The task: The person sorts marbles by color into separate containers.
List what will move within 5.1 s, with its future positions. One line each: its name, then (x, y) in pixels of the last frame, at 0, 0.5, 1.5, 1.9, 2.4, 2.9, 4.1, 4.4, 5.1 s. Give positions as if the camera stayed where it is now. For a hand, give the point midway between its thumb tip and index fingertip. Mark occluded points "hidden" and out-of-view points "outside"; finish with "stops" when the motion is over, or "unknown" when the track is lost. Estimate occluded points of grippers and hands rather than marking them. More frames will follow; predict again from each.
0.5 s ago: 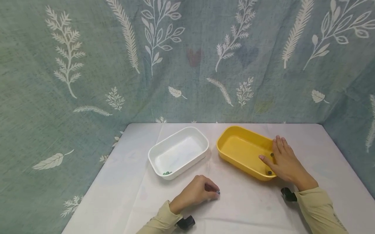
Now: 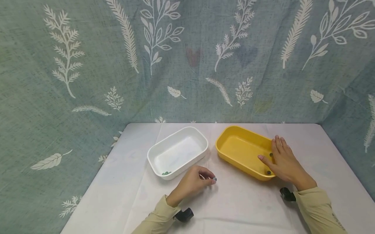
dark blue marble: (215, 179) (215, 168) (220, 150) (222, 145) (225, 142) (229, 137) (233, 139) (232, 140) hidden
left hand: (208, 179) (208, 168) (213, 151) (214, 146) (218, 143) (221, 138) (226, 140) stops

